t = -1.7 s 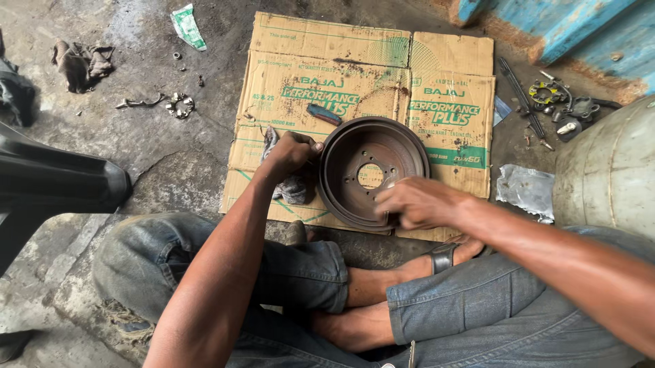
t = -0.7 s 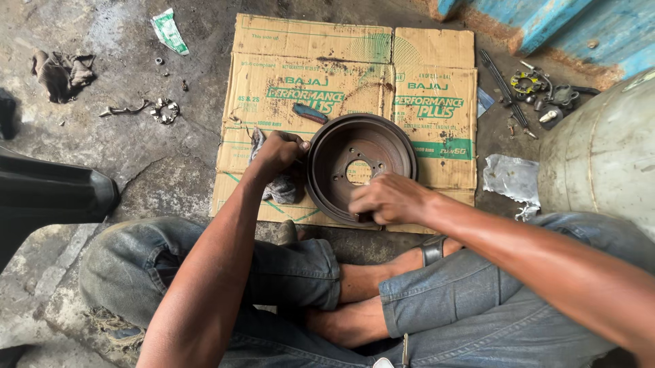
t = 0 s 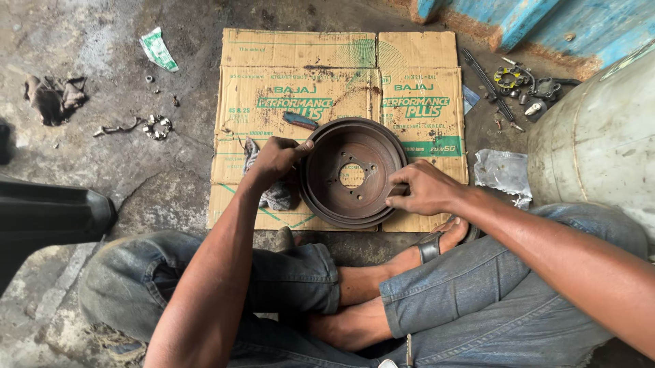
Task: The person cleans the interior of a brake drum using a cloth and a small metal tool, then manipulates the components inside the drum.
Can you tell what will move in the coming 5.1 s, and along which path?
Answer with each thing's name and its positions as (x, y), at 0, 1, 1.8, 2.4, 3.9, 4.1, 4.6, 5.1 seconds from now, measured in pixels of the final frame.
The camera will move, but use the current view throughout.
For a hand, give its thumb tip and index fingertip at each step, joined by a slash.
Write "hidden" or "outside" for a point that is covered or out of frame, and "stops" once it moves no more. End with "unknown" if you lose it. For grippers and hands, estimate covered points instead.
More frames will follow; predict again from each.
small folded piece of sandpaper: (397, 190) (422, 141) (424, 114) (409, 145) (336, 149) (333, 161) (328, 165) (330, 185)
right hand: (389, 198)/(391, 176) (415, 164)/(419, 156) (419, 128)/(424, 128) (421, 152)/(410, 149) (332, 163)/(338, 161) (329, 173)/(334, 173) (329, 182)/(330, 175) (337, 195)/(338, 193)

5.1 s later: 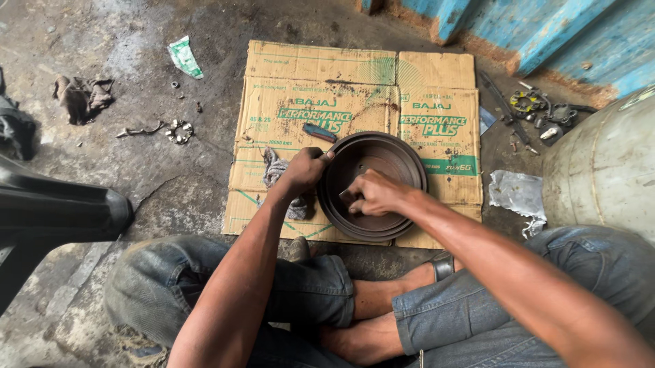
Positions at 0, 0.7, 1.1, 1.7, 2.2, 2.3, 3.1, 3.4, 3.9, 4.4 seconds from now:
small folded piece of sandpaper: (347, 197) (346, 196) (345, 180) (355, 192) (342, 183) (349, 186) (349, 193) (352, 197) (345, 191) (355, 200)
right hand: (353, 207)/(354, 205) (352, 207)/(353, 198) (346, 195)/(350, 190) (354, 205)/(360, 203) (344, 196)/(347, 183) (348, 199)/(357, 196) (352, 205)/(350, 200) (354, 208)/(355, 194) (347, 201)/(346, 185) (359, 212)/(363, 200)

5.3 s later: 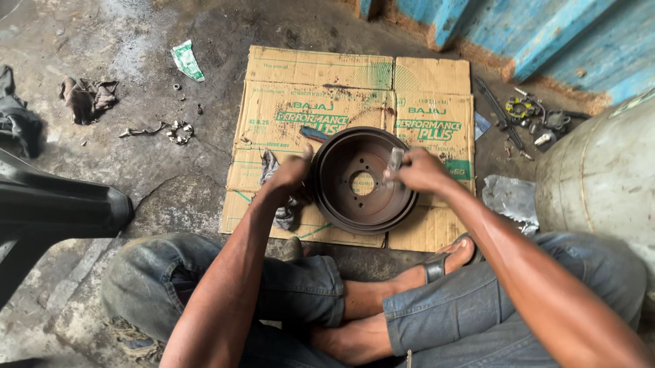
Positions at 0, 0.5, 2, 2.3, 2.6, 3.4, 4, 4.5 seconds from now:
small folded piece of sandpaper: (395, 160) (367, 153) (352, 144) (348, 150) (339, 160) (333, 186) (328, 175) (347, 195)
left hand: (306, 142)/(313, 172) (308, 154)/(308, 166) (317, 153)/(309, 171) stops
right hand: (387, 179)/(397, 177) (359, 167)/(365, 171) (341, 157)/(351, 160) (338, 164)/(348, 170) (335, 176)/(348, 180) (336, 192)/(333, 182) (337, 186)/(338, 187) (341, 195)/(354, 190)

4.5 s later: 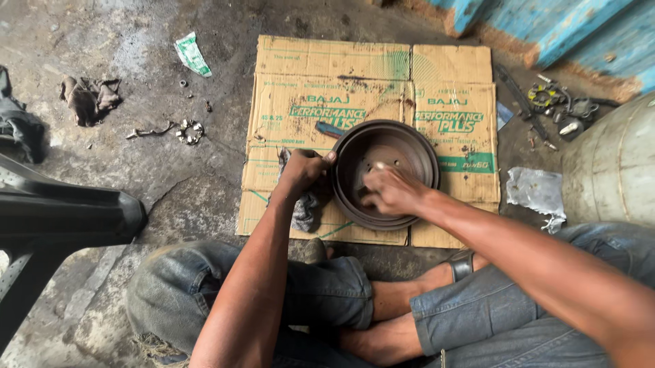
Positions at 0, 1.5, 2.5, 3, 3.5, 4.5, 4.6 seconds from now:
small folded piece of sandpaper: (365, 195) (378, 198) (406, 143) (386, 155) (365, 169) (359, 172) (367, 160)
right hand: (360, 196)/(373, 190) (379, 201)/(388, 195) (399, 163)/(402, 163) (381, 155)/(381, 159) (363, 169)/(371, 165) (357, 167)/(363, 173) (359, 163)/(365, 172)

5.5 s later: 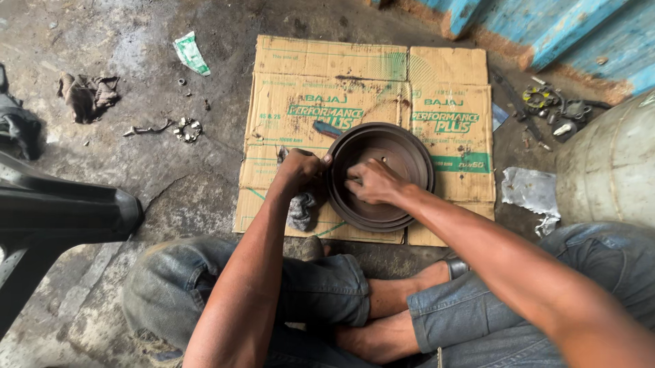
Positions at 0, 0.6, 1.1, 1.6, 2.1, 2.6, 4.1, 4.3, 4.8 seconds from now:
small folded piece of sandpaper: (352, 181) (357, 182) (357, 183) (367, 189) (361, 185) (364, 187) stops
right hand: (351, 188)/(352, 178) (356, 194)/(362, 194) (356, 193)/(366, 196) (362, 196)/(369, 196) (362, 194)/(369, 194) (363, 199)/(370, 193) (373, 200)/(374, 195) stops

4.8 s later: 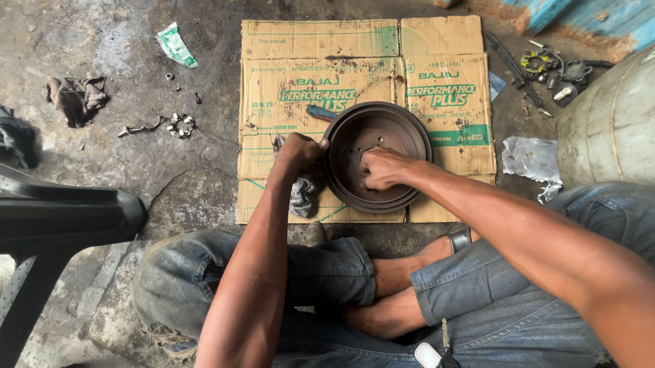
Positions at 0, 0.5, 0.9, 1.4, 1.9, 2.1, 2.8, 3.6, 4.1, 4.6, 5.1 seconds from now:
small folded piece of sandpaper: (364, 171) (362, 172) (351, 168) (345, 159) (346, 160) (348, 166) (411, 131) (378, 137) (352, 123) (345, 127) (343, 131)
left hand: (327, 141)/(314, 160) (327, 142)/(311, 159) (327, 142)/(313, 161) (325, 142)/(313, 159) (326, 139)/(315, 158) (324, 141)/(314, 158) (325, 137)/(316, 165) (311, 126)/(314, 145) (313, 124)/(305, 147) (314, 122)/(307, 141) (313, 125)/(305, 146)
right hand: (370, 183)/(367, 175) (377, 178)/(379, 178) (371, 176)/(374, 171) (363, 168)/(361, 163) (368, 168)/(367, 164) (369, 177)/(366, 172) (404, 139)/(411, 132) (376, 150)/(380, 138) (343, 136)/(350, 132) (341, 139)/(351, 143) (340, 143)/(356, 146)

